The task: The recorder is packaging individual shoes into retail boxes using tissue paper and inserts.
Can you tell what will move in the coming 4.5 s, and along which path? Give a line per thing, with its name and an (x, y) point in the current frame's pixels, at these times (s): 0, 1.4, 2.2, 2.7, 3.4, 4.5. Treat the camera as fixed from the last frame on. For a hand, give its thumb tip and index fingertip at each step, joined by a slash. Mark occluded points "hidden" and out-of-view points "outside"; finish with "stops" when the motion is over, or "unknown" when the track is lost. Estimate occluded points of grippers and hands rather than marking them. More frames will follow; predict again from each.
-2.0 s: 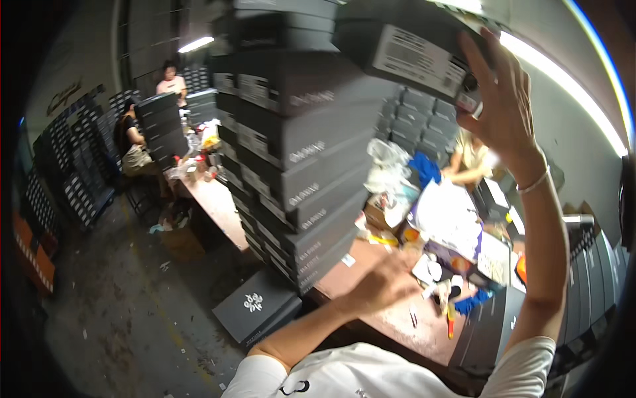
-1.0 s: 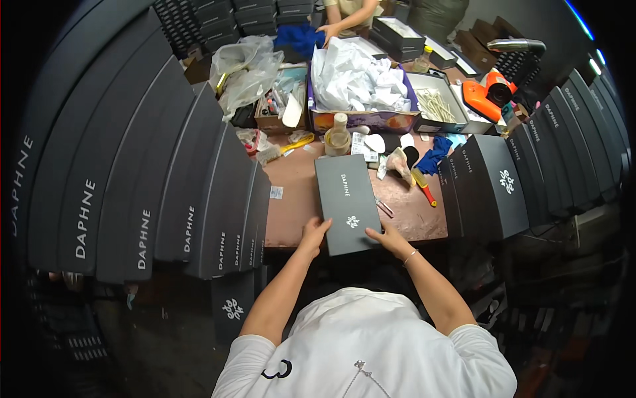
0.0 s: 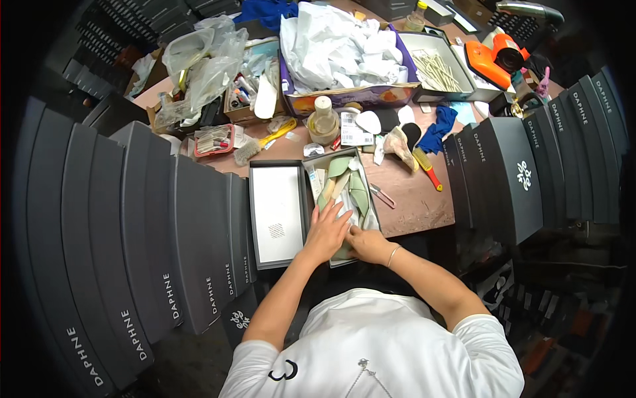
green high-heeled shoe: (355, 203) (318, 237) (280, 197) stops
green high-heeled shoe: (333, 183) (333, 183) (323, 193) (321, 221) (305, 211) (324, 250)
crumpled paper stuffing wad: hidden (321, 221) (362, 204) stops
crumpled paper stuffing wad: hidden hidden hidden (315, 248) (329, 196) (329, 196)
white teardrop toe insert: hidden hidden hidden (353, 211) (353, 211) (311, 238)
left hand: (347, 228)/(346, 214) (293, 226)/(319, 223) (310, 197)/(323, 192) (302, 218)/(314, 209) (261, 224)/(298, 208) (311, 246)/(328, 242)
right hand: (351, 254)/(346, 237) (324, 238)/(331, 217) (325, 243)/(323, 200) (319, 252)/(317, 241) (331, 237)/(325, 232) (321, 244)/(320, 231)

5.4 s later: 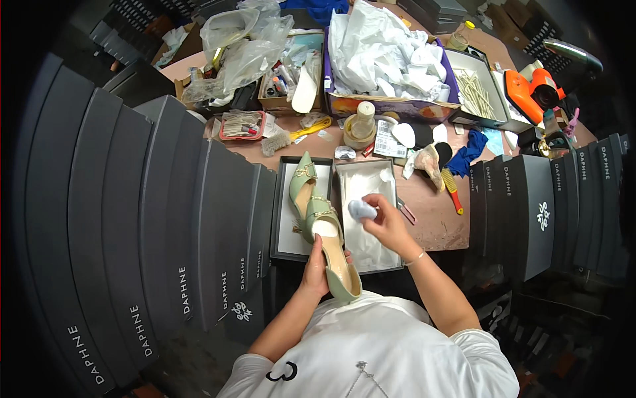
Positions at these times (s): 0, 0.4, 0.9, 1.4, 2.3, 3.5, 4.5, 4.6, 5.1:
green high-heeled shoe: (332, 246) (353, 249) (402, 243) (439, 207) stops
white tissue paper sheet: (370, 191) (370, 191) (370, 191) (369, 210) (369, 201) (382, 150) (393, 143) stops
white tissue paper sheet: hidden hidden hidden hidden (370, 250) (363, 231) (330, 203) (324, 200) (358, 213)
crumpled paper stuffing wad: (387, 217) (387, 217) hidden hidden (414, 232) (466, 212) stops
crumpled paper stuffing wad: (362, 210) (349, 233) hidden hidden hidden hidden hidden hidden hidden
left hand: (317, 236)/(340, 240) (341, 238)/(359, 240) (372, 245)/(369, 227) (304, 213)/(303, 208) (371, 188)/(374, 180) (332, 200)/(325, 194) (305, 203)/(301, 194) (298, 204)/(294, 195) (281, 226)/(274, 206)
right hand: (363, 222)/(363, 202) (354, 248)/(353, 233) (395, 218)/(400, 191) (375, 227)/(374, 216) (407, 232)/(413, 204) (373, 240)/(369, 229) (371, 242)/(371, 224) (370, 250)/(368, 236) (430, 204)/(425, 204)

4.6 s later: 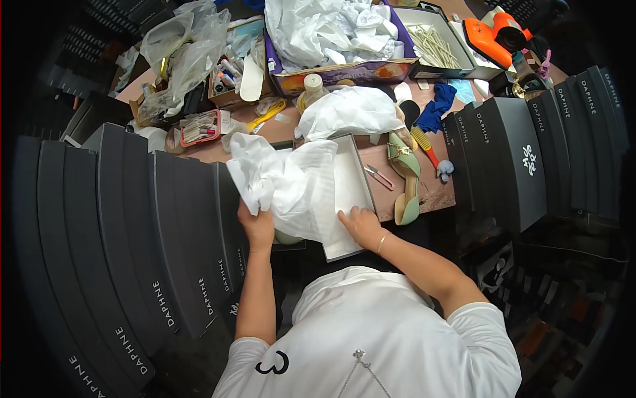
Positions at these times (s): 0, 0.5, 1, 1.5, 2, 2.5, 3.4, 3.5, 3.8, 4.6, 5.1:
white tissue paper sheet: (349, 113) (349, 113) (349, 113) (349, 113) (349, 113) (349, 113) (349, 113) (349, 113) (349, 113) (335, 112) (347, 146)
white tissue paper sheet: (288, 184) (324, 191) (341, 185) (365, 168) (335, 183) (342, 179) (326, 201) (324, 206) (322, 210) (325, 188) (358, 227)
left hand: (264, 194)/(258, 185) (252, 220)/(239, 201) (235, 228)/(224, 220) (410, 214)/(429, 191) (354, 221)/(345, 200) (327, 210)/(318, 192) (263, 260)/(270, 258) (267, 264)/(272, 263) (311, 267)/(317, 249) (347, 197)/(347, 194) (349, 188)/(349, 177)
right hand: (352, 225)/(347, 212) (403, 167)/(398, 167) (427, 158)/(423, 155) (420, 157)/(418, 152) (442, 173)/(451, 153) (392, 181)/(394, 179) (330, 206)/(331, 201) (333, 210)/(334, 206) (341, 214)/(340, 210) (343, 102)/(342, 97) (335, 184)/(337, 175)

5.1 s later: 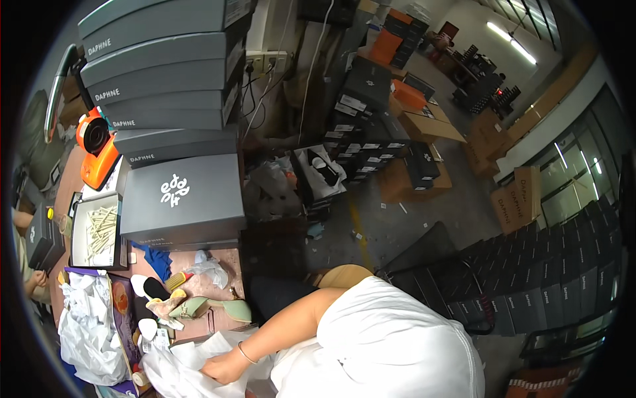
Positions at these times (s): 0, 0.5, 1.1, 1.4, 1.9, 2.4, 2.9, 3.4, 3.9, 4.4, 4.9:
green high-heeled shoe: (211, 309) (211, 309) (211, 309) (211, 309) (211, 309) (213, 304) (233, 366) (217, 360) stops
white tissue paper sheet: (184, 368) (172, 321) (215, 336) (218, 336) (216, 346) (211, 344) stops
white tissue paper sheet: (238, 376) (238, 376) (238, 376) (256, 381) (252, 380) outside stops
white teardrop toe insert: hidden hidden (147, 330) (147, 330) (147, 330) (147, 330) (147, 330) (147, 330) (147, 330) (152, 334) (186, 358)
small translucent paper scrap: (209, 271) (209, 271) (209, 271) (209, 271) (209, 271) (209, 271) (209, 274) (184, 284) hidden hidden hidden
left hand: (217, 373)/(210, 365) (221, 384)/(214, 379) (227, 385)/(220, 378) (256, 341)/(235, 338) (243, 342)/(236, 341) (225, 374)/(209, 370) (237, 365)/(231, 361) outside/(202, 397) (197, 381)/(184, 382) outside outside
right hand: (215, 381)/(208, 377) (192, 311)/(196, 315) (239, 351)/(240, 350) (208, 318)/(188, 309) (250, 350)/(236, 346) (227, 295)/(219, 291) (215, 272)/(201, 250) (168, 269)/(168, 266) (110, 318)/(108, 307) (160, 331)/(145, 327) (180, 345)/(167, 342)

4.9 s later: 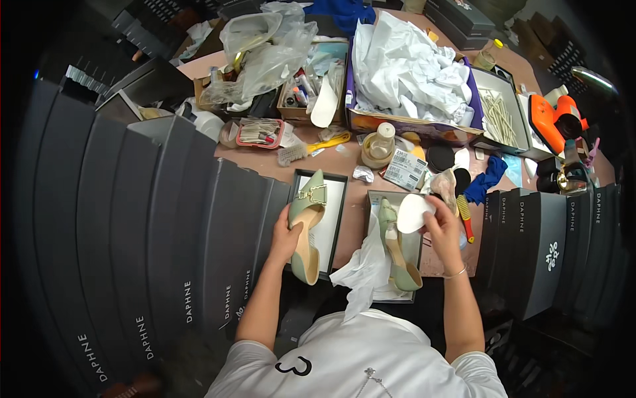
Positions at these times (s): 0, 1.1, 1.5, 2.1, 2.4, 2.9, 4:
green high-heeled shoe: (307, 226) (340, 261) (321, 259) (366, 261) (355, 267) (358, 276) (327, 220)
green high-heeled shoe: (397, 249) (397, 249) (397, 249) (397, 249) (397, 249) (397, 249) (387, 239)
crumpled paper stuffing wad: (457, 240) (457, 240) (458, 239) (365, 249) (353, 257) (362, 255) (327, 218)
white teardrop toe insert: (413, 213) (342, 242) (319, 238) hidden hidden hidden hidden
left hand: (300, 223)/(296, 205) (312, 254)/(323, 243) (314, 248)/(321, 248) (347, 251)/(355, 243) (335, 255)/(353, 252) (336, 259)/(362, 268) (354, 261)/(353, 240)
right hand: (428, 211)/(429, 193) (330, 264)/(338, 259) (451, 242)/(464, 230) (357, 263)/(368, 240) (358, 270)/(364, 256) (359, 260)/(374, 228) (378, 275)/(382, 259)

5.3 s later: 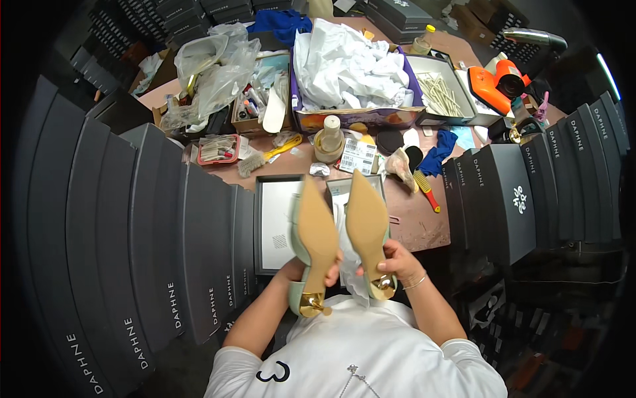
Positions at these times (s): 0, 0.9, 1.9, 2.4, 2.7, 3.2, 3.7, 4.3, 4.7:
green high-heeled shoe: (314, 246) (308, 265) (317, 266) (312, 268) (315, 267) (305, 274) (322, 271) (328, 283) (316, 278)
stained beige wiping cloth: (400, 167) (399, 163) (357, 170) (327, 130) (411, 147) (333, 146) (326, 270) (331, 244) (299, 288)
clear plastic bottle with white cap: (330, 138) (330, 138) (330, 138) (326, 145) (374, 138) (325, 141) stops
left hand: (320, 255)/(336, 257) (275, 248)/(311, 236) (298, 233)/(329, 232) (293, 242)/(322, 239) (297, 237)/(324, 234) (287, 240)/(314, 236) (315, 240)/(340, 242) (315, 244)/(339, 246) (303, 245)/(328, 246)
right hand: (381, 267)/(364, 247) (402, 164)/(413, 149) (360, 183)/(345, 159) (337, 139)/(326, 113) (398, 140)/(407, 131) (335, 160)/(329, 142) (342, 261)/(341, 257) (336, 263)/(338, 258) (318, 276)/(314, 269)

